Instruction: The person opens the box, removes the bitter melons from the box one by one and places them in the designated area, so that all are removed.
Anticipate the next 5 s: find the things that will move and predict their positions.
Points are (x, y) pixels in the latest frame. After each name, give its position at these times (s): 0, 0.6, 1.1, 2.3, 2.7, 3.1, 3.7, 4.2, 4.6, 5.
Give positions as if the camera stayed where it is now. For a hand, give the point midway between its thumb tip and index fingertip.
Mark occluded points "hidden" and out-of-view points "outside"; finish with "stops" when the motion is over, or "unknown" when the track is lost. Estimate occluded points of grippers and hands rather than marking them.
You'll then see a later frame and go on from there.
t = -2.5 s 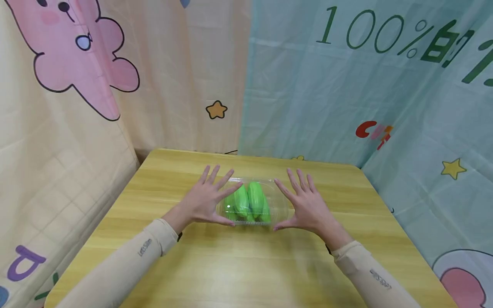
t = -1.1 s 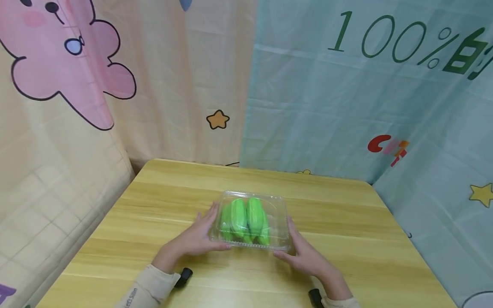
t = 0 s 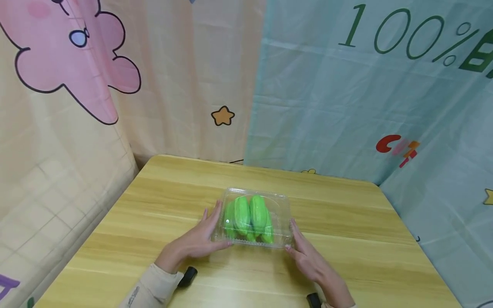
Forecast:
left hand: (224, 222) (226, 221) (228, 215) (226, 195) (226, 173) (230, 168) (232, 179) (233, 212) (230, 227) (229, 226)
right hand: (289, 232) (291, 231) (292, 227) (299, 208) (299, 188) (292, 185) (289, 190) (279, 202) (270, 209) (265, 211)

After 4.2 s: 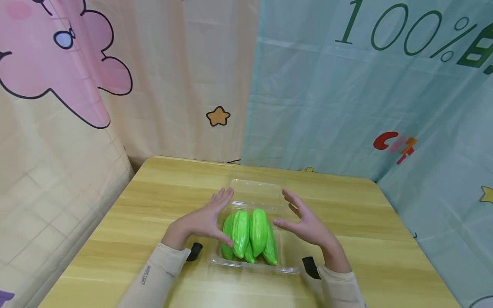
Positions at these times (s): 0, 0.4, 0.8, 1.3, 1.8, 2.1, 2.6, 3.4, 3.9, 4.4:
green bitter melon: (259, 231) (259, 231) (259, 231) (259, 234) (260, 232) (262, 230) (272, 220) (326, 211) (346, 223) (347, 224)
left hand: (231, 216) (228, 231) stops
right hand: (278, 205) (269, 212) (264, 214) (256, 221) (254, 224) (256, 222) (271, 212) (326, 206) (347, 218) (351, 219)

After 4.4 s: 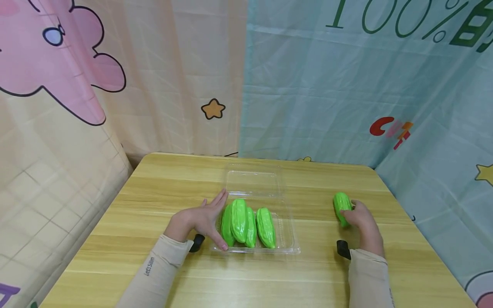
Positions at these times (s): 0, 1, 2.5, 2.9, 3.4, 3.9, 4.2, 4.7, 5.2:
green bitter melon: (266, 228) (266, 228) (266, 228) (265, 224) (263, 224) (264, 223) (272, 215) (299, 202) (318, 203)
right hand: (349, 206) (320, 181) (264, 215) (261, 221) (261, 221) (263, 217) (270, 209) (298, 196) (317, 197)

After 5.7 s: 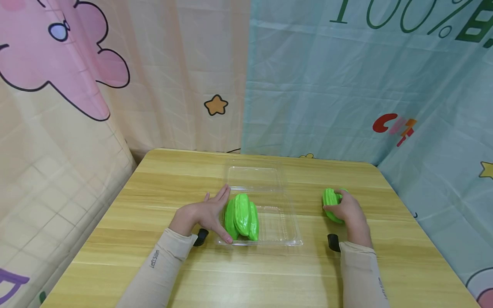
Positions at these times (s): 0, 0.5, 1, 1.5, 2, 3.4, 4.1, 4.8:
green bitter melon: (253, 222) (253, 222) (253, 222) (253, 222) (253, 222) (253, 222) (256, 219) (264, 220)
right hand: (331, 200) (330, 202) (332, 202) (330, 201) (325, 193) (254, 211) (256, 215) (260, 219)

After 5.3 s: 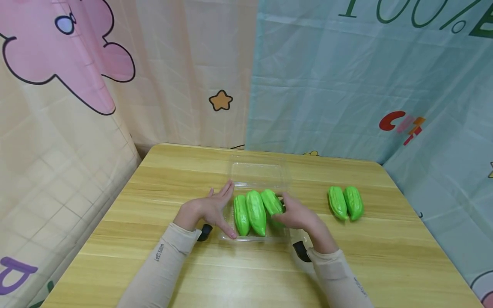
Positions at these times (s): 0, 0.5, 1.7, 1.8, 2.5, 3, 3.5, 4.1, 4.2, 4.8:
green bitter melon: (273, 204) (289, 197) (319, 195) (321, 196) (324, 197) stops
right hand: (273, 208) (288, 196) (320, 193) (321, 194) (325, 196) (324, 199) (325, 197) (318, 188) (312, 187) (285, 197)

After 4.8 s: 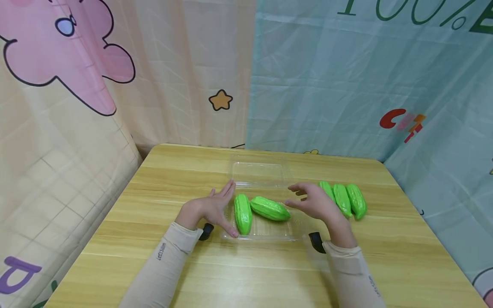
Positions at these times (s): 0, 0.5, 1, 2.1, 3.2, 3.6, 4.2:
green bitter melon: (270, 208) (269, 208) (270, 208) (268, 211) (314, 178) (326, 176) (342, 176)
right hand: (286, 196) (273, 210) (272, 217) (268, 216) (316, 182) (330, 180) (347, 179)

